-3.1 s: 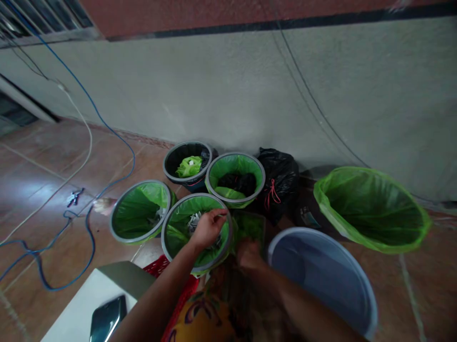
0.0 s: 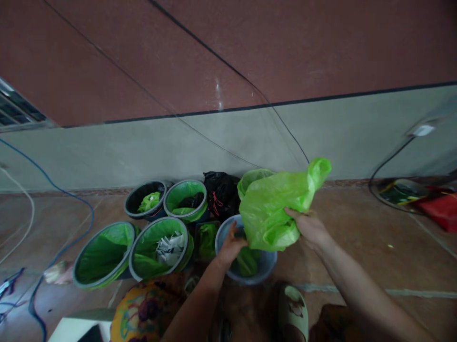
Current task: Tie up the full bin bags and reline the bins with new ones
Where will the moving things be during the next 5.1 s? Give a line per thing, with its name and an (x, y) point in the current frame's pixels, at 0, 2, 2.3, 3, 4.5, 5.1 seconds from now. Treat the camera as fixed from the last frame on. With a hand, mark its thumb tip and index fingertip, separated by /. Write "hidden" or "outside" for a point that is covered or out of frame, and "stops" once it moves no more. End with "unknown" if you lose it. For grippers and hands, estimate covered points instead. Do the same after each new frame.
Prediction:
green plastic bag: hidden hidden (211, 233) (196, 238) (196, 238) hidden
green bin liner: (248, 261) hidden hidden (245, 244) (240, 241) (262, 268)

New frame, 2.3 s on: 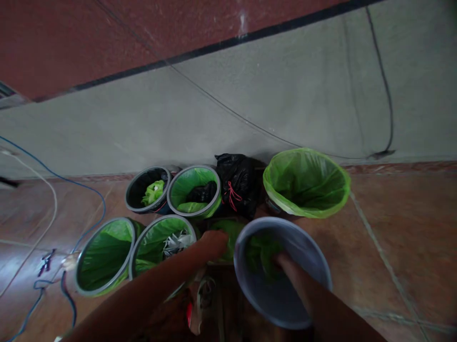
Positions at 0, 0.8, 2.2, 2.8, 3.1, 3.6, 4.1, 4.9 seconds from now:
green plastic bag: (226, 237) (203, 287) (203, 287) hidden hidden hidden hidden hidden
green bin liner: hidden (313, 335) (282, 285) outside outside (301, 322) outside outside
left hand: (224, 251)/(226, 248) (277, 273)/(279, 273) (167, 275)/(176, 256) (258, 302)/(270, 291) (221, 277)/(222, 263) (199, 275)/(201, 273) (255, 312)/(268, 312) (216, 266)/(220, 259)

